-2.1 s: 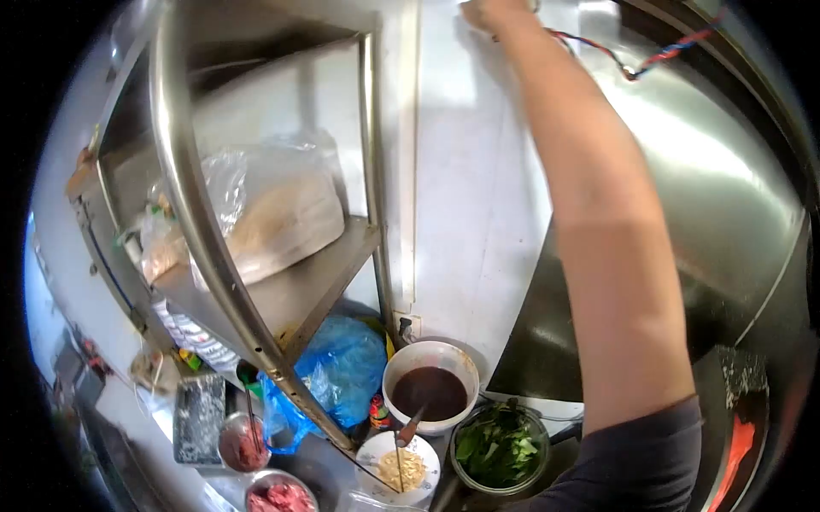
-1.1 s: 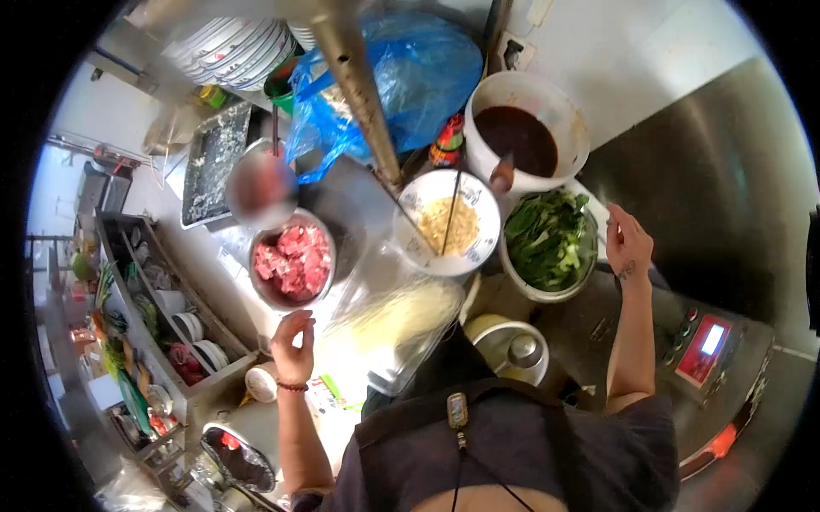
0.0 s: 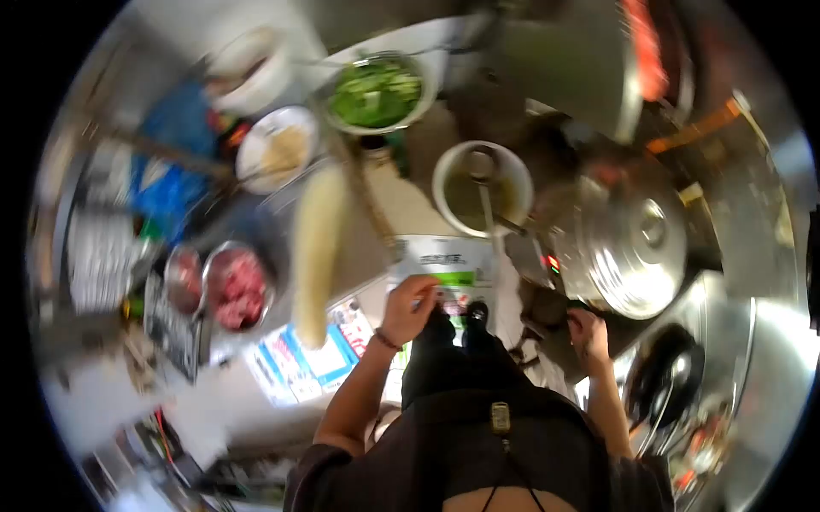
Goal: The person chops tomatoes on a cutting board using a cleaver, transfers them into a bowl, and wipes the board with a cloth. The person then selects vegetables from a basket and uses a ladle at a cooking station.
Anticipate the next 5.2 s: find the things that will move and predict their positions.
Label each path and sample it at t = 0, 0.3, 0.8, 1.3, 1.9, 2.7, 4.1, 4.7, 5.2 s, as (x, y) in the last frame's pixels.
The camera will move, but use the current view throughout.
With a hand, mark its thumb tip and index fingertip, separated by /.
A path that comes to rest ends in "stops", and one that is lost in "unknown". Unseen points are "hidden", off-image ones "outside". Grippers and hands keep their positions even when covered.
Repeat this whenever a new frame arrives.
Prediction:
large round steel pot lid: (621, 237) (621, 237) (627, 231) (620, 203) (617, 165) stops
long-handled steel ladle: (482, 173) (482, 173) (482, 173) (482, 173) (482, 173) (482, 173) (542, 199) (635, 251) (646, 277)
left hand: (435, 294)/(437, 284) (459, 305)/(461, 299) (438, 342)/(440, 338) (454, 340)/(455, 335) (394, 255)/(393, 247) (424, 341)/(427, 336) (452, 348)/(454, 342) (496, 379)/(498, 371) (463, 401)/(462, 391)
right hand: (574, 320)/(573, 310) (641, 278)/(648, 271) (647, 232)/(646, 237) (633, 196)/(633, 202) (614, 130)/(618, 139) (525, 296)/(527, 293) (580, 332)/(594, 318) (633, 316)/(633, 321) (655, 357)/(646, 354)

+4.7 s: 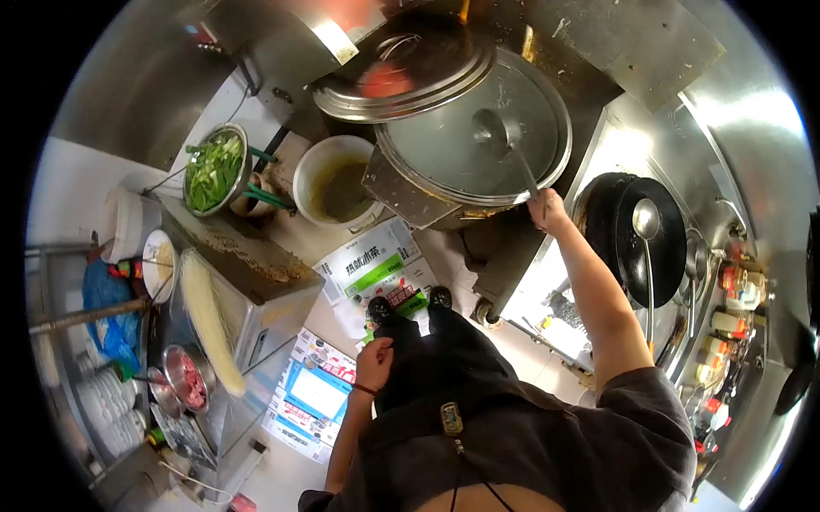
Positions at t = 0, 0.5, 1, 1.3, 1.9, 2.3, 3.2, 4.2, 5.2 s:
long-handled steel ladle: (495, 134) (492, 153) (427, 180) (239, 245) (180, 310) (171, 293) (516, 140) (496, 166) (188, 311)
bundle of pale rice noodles: (208, 320) (208, 320) (208, 320) (208, 320) (211, 339) (209, 328) (212, 318) (190, 328) (179, 362)
left hand: (391, 350)/(390, 342) (374, 385)/(371, 376) (305, 397)/(287, 392) (244, 386)/(220, 393) (232, 383)/(220, 380) (230, 372)/(225, 370) (233, 369)/(220, 362) (200, 365)/(200, 355) (206, 371)/(206, 369)
right hand: (527, 199)/(531, 204) (557, 229)/(542, 233) (553, 344)/(532, 333) (359, 418)/(343, 400) (226, 384)/(231, 384) (233, 357)/(225, 343) (534, 238)/(543, 230) (570, 289)/(555, 288) (249, 390)/(252, 376)

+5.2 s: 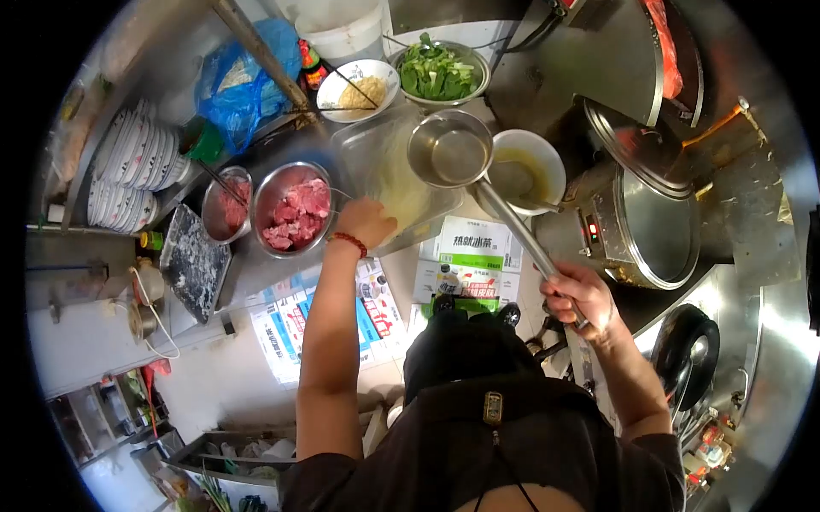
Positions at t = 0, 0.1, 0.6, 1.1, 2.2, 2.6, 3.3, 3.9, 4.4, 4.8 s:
long-handled steel ladle: (456, 156) (447, 152) (447, 142) (452, 142) (417, 126) (363, 129) (373, 161) (348, 137) (399, 128) (419, 167)
bundle of pale rice noodles: (401, 186) (399, 191) (388, 177) (386, 167) (392, 180) stops
left hand: (393, 221)/(377, 219) (385, 218)/(371, 216) (369, 144)/(356, 144) (376, 132)/(380, 108) (353, 179)/(354, 174) (373, 291)/(375, 283) (374, 310)/(375, 300) (375, 318)/(377, 307) (373, 320)/(376, 312) (383, 311)/(385, 302)
right hand: (555, 279)/(541, 269) (542, 271)/(532, 262) (528, 253)/(519, 240) (530, 260)/(520, 249) (502, 247)/(500, 220) (507, 212)/(491, 179) (518, 231)/(492, 195) (490, 197)/(468, 166) (539, 226)/(525, 191) (507, 297)/(507, 263)

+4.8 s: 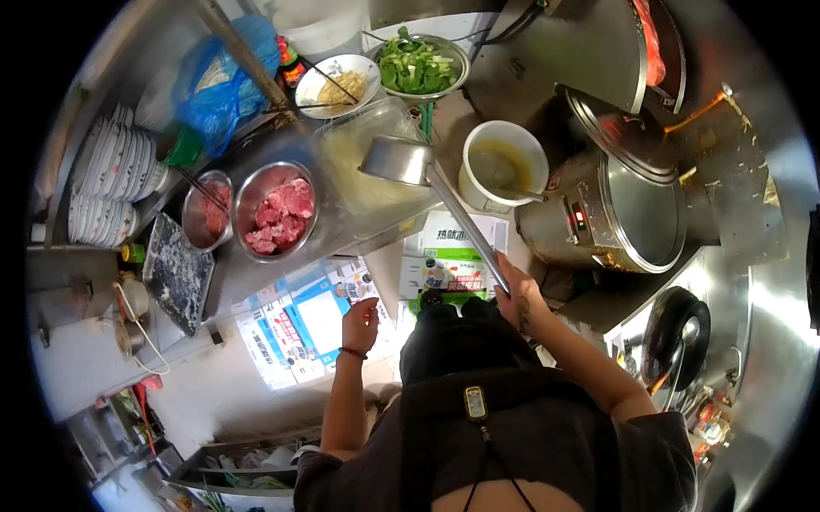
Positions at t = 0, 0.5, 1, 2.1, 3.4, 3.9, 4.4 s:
long-handled steel ladle: (404, 161) (425, 123) (654, 225) (559, 147) (513, 165) (507, 147) (507, 147)
left hand: (374, 310)/(376, 301) (393, 308)/(397, 299) (456, 296)/(459, 287) (398, 326)/(398, 315) (383, 358)/(379, 348) (445, 332)/(444, 325) (452, 303)/(448, 295)
right hand: (501, 289)/(500, 254) (542, 271)/(549, 241) (648, 278)/(646, 282) (655, 311)/(628, 292) (528, 217)/(529, 216) (545, 252)/(554, 252) (618, 157)/(617, 153)

